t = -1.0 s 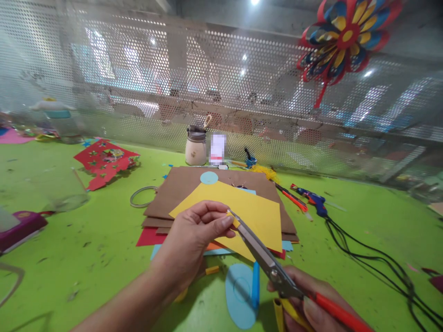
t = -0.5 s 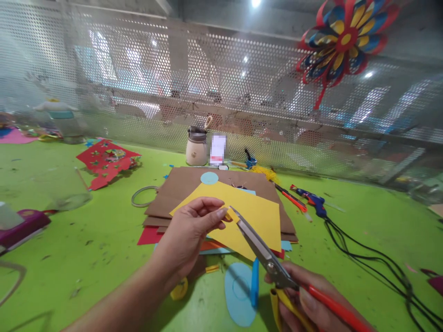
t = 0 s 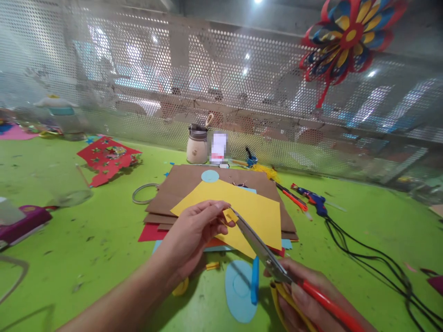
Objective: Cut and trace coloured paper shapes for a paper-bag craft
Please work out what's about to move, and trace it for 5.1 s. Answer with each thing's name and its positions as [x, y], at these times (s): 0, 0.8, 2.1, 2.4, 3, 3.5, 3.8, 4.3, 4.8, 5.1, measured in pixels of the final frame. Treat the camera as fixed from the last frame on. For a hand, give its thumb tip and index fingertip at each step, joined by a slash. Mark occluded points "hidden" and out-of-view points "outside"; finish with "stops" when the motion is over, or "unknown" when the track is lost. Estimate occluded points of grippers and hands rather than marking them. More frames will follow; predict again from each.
red and yellow handled scissors: [277, 269] [280, 260] [287, 224] stops
small yellow paper cutout: [230, 216] [224, 221] [242, 237] [241, 237] [245, 238] [247, 242] [247, 243] [248, 244] [252, 248] [252, 244]
left hand: [228, 205]/[232, 208] [228, 215]/[226, 212] [247, 229]/[239, 238] [245, 228]/[241, 239] [248, 232]/[244, 238] [246, 237]/[244, 244] [249, 239]/[245, 252] [252, 238]/[249, 249] [254, 242]/[252, 252] [252, 241]/[248, 249]
right hand: [283, 283]/[265, 288] [284, 271]/[268, 264] [242, 238]/[244, 248] [242, 237]/[243, 245] [244, 238]/[248, 247] [250, 235]/[251, 243] [248, 238]/[254, 249] [255, 241]/[254, 245] [253, 242]/[257, 248] [258, 233]/[258, 241]

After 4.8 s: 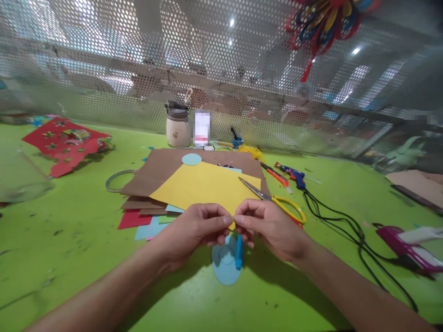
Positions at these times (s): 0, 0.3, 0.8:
small yellow paper cutout: [233, 224] [232, 221] [198, 182]
left hand: [235, 219]/[232, 228] [232, 217]/[229, 225] [200, 183]/[199, 186]
right hand: [233, 219]/[238, 223] [238, 210]/[239, 218] [288, 221]/[275, 203]

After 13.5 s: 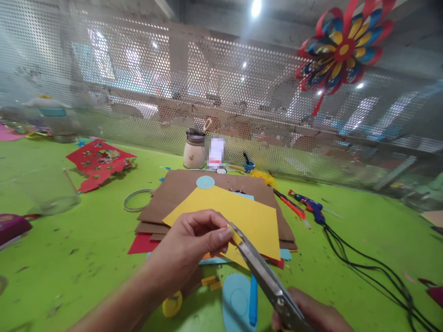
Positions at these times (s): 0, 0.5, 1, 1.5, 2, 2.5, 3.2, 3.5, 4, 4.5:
red and yellow handled scissors: hidden hidden [294, 275] [286, 237] [287, 250] stops
small yellow paper cutout: [235, 237] [235, 240] [228, 227] [225, 245] [229, 247] [233, 254] [235, 250] [238, 252] [238, 254] [237, 257]
blue pen: [253, 299] [253, 299] [253, 299] [253, 299] [253, 299] [253, 299] [253, 299] [282, 305] [294, 301] [306, 297]
left hand: [236, 233]/[230, 242] [234, 235]/[231, 242] [231, 223]/[226, 230] [229, 235]/[222, 239] [230, 243]/[223, 240] [240, 245]/[234, 246] [239, 241]/[233, 242] [239, 245]/[233, 246] [242, 246]/[233, 244] [242, 250]/[235, 250]

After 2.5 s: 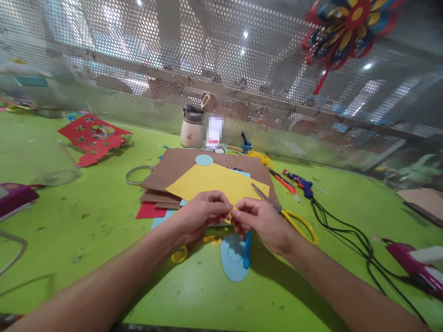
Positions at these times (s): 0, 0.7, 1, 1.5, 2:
blue pen: [247, 249] [247, 249] [268, 254] [278, 251] [288, 248]
right hand: [230, 213]/[234, 220] [236, 222]/[236, 224] [251, 242]/[248, 240] [242, 259]/[241, 238] [240, 274]/[234, 235]

